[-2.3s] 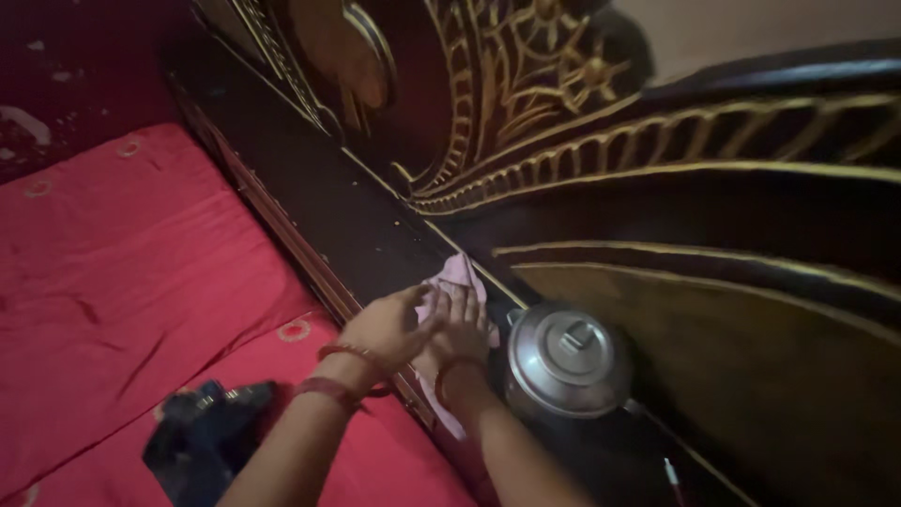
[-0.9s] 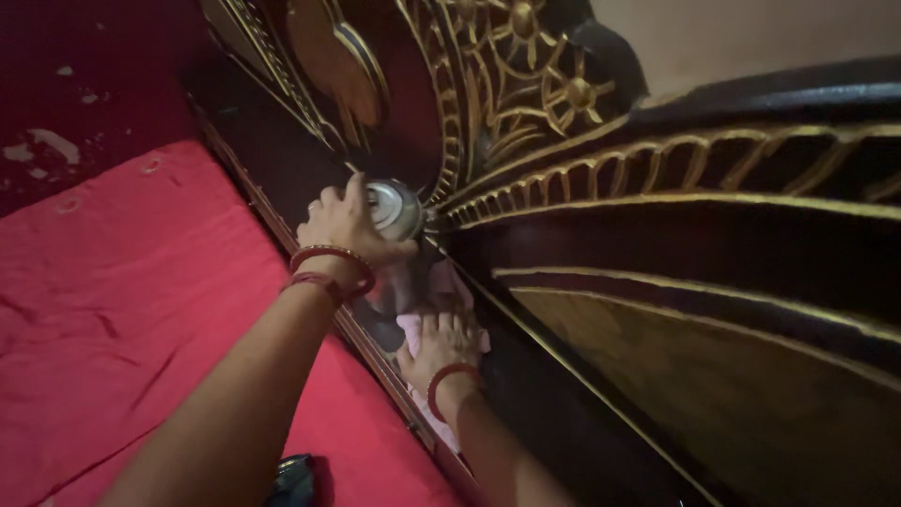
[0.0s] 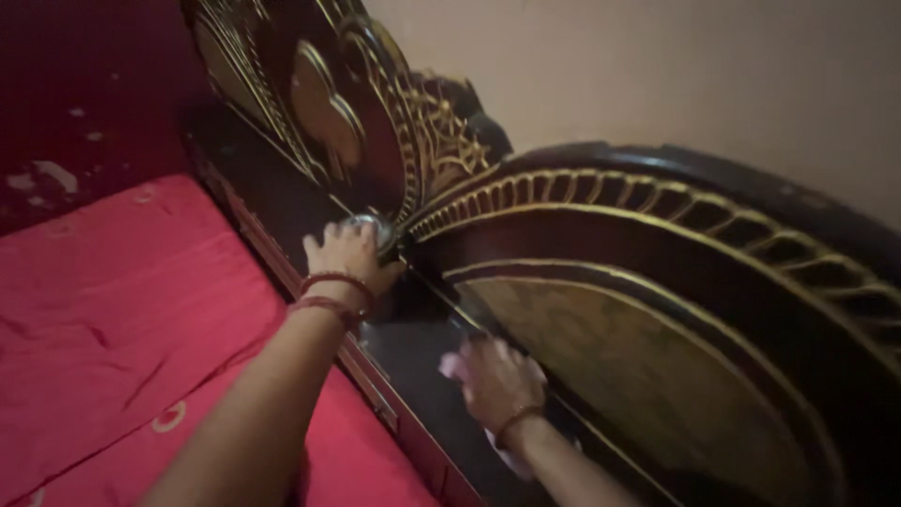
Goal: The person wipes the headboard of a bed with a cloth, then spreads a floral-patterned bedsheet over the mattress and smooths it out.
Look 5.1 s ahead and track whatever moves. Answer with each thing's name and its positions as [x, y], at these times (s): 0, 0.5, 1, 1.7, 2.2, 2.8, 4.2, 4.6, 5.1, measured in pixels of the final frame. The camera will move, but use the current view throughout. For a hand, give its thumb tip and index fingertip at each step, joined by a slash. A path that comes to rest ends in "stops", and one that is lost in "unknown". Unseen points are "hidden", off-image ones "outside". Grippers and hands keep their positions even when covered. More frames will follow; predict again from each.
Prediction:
pink wiping cloth: [456, 368] [492, 270] [688, 305] [618, 163] [737, 195] outside outside outside outside
steel jug with lid: [372, 251] [354, 290] stops
left hand: [403, 269]/[370, 220] [471, 302]/[454, 276] [531, 309]/[493, 289] [495, 279]/[460, 251] [539, 277]/[502, 255] [723, 410]/[652, 350] outside outside outside
right hand: [474, 381]/[455, 372] [492, 309]/[491, 290] [678, 356]/[691, 324] [511, 148]/[480, 110] [635, 172]/[626, 129] outside outside outside outside

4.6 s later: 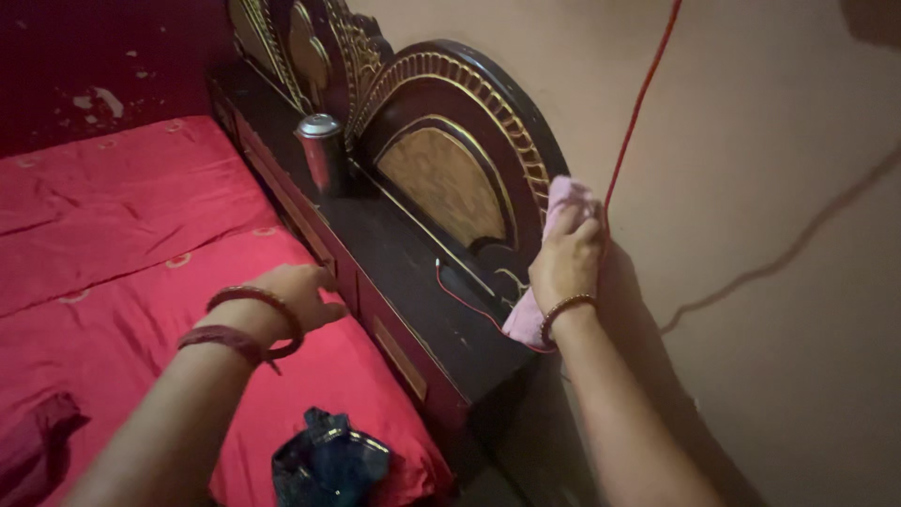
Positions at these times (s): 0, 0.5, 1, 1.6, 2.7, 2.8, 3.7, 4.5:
pink wiping cloth: [559, 225] [410, 303] [361, 250] [404, 261] [453, 328] [424, 318] [446, 371] [411, 273]
red charging cable: [476, 310] [476, 310] [445, 288] [442, 274] [476, 276] [477, 276] [514, 363] hidden
left hand: [341, 310]/[329, 290] [420, 262]/[389, 254] [375, 259]/[352, 235] [416, 260]/[403, 237] [445, 359]/[450, 324] [430, 319]/[412, 286] [435, 420]/[449, 362] [378, 280]/[375, 291]
right hand: [554, 246]/[578, 208] [415, 272]/[408, 260] [437, 284]/[442, 272] [443, 257]/[449, 255] [474, 275]/[478, 272] [477, 277]/[480, 273] [518, 365]/[521, 360] [387, 296]/[399, 266]

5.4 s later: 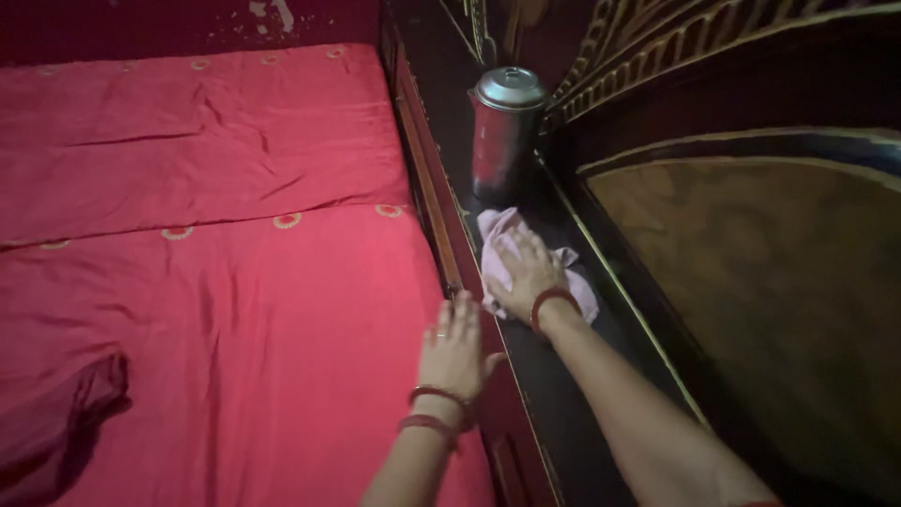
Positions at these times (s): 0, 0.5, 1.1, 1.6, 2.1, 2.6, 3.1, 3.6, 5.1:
pink wiping cloth: [514, 253] [588, 431] outside hidden hidden hidden hidden hidden hidden
left hand: [500, 354]/[472, 299] [467, 461]/[426, 412] outside unknown
right hand: [488, 280]/[498, 235] [547, 497]/[557, 405] outside unknown

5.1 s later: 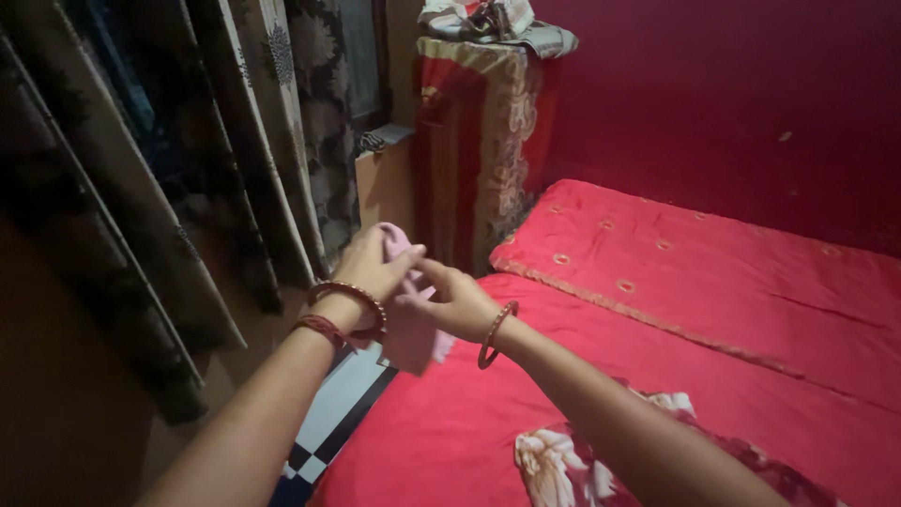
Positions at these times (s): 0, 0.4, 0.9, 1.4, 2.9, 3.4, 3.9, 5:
pink wiping cloth: [411, 310] [399, 286] [422, 268] [432, 266] [378, 221] [394, 204] [413, 166] [376, 145]
dark leaf-patterned curtain: [183, 183] [183, 183] [183, 183] [183, 183] [253, 104] [298, 101] [298, 147] [313, 193]
left hand: [415, 252]/[394, 238] [375, 246]/[391, 230] [394, 227]/[409, 213] [397, 225]/[396, 212] [329, 179]/[331, 171] [351, 197]/[356, 171] [366, 242]/[372, 205] [363, 211]/[364, 179]
right hand: [402, 301]/[403, 264] [398, 273]/[400, 226] [408, 260]/[409, 238] [422, 249]/[423, 247] [368, 198]/[385, 185] [391, 177]/[400, 164] [409, 154]/[414, 138] [411, 212]/[412, 194]

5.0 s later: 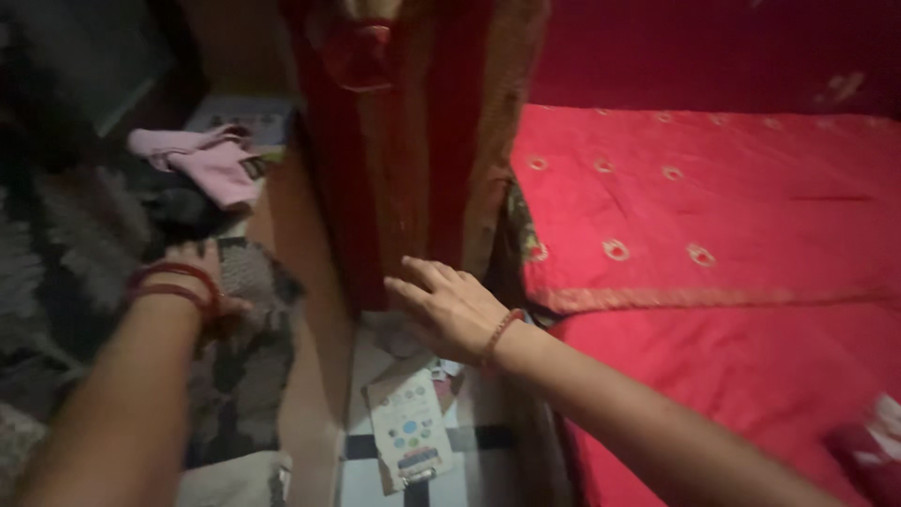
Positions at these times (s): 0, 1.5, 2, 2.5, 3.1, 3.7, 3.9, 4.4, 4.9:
maroon floral fabric: [873, 451] [873, 451] [873, 451] [873, 451] [873, 451] [873, 451] [873, 451] [873, 451] outside
dark leaf-patterned curtain: [99, 324] [153, 379] hidden hidden hidden hidden hidden hidden hidden
left hand: [248, 310]/[207, 238] [483, 378]/[467, 342] [612, 426]/[594, 389] outside/[727, 470] [744, 489]/[717, 414] outside outside outside outside
right hand: [411, 323]/[390, 281] [528, 480]/[514, 425] outside/[756, 436] outside/[784, 465] outside/[858, 488] outside outside outside outside

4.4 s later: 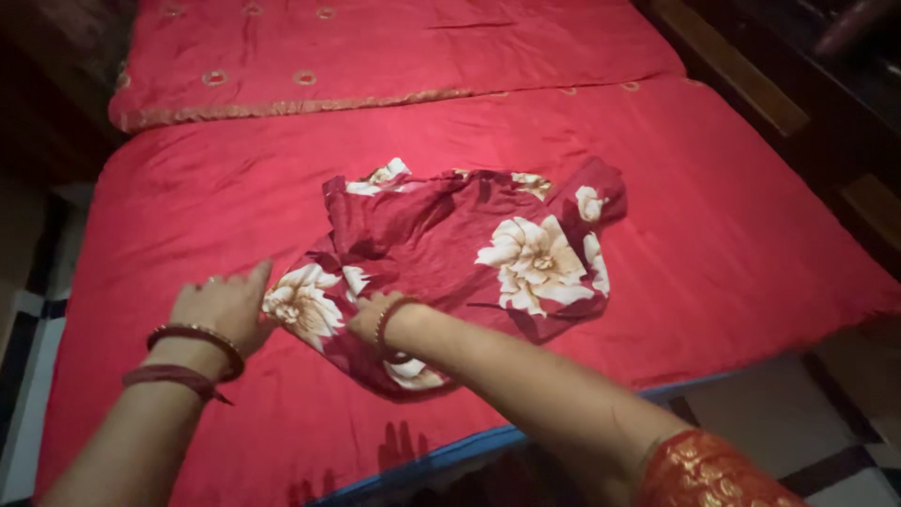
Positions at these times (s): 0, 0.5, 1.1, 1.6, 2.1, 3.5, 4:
maroon floral fabric: [450, 268] [426, 276] [448, 261] [425, 249] [410, 229] [395, 232] [374, 198]
left hand: [274, 319]/[261, 269] [271, 345]/[289, 325] [305, 353]/[323, 295] [349, 274]/[282, 166] [318, 151]/[308, 176] [351, 110]/[362, 96] outside/[319, 7]
right hand: [377, 346]/[357, 330] [375, 387]/[376, 378] [396, 270]/[403, 265] [482, 42]/[485, 43] outside [345, 60]/[346, 80] [316, 11]/outside

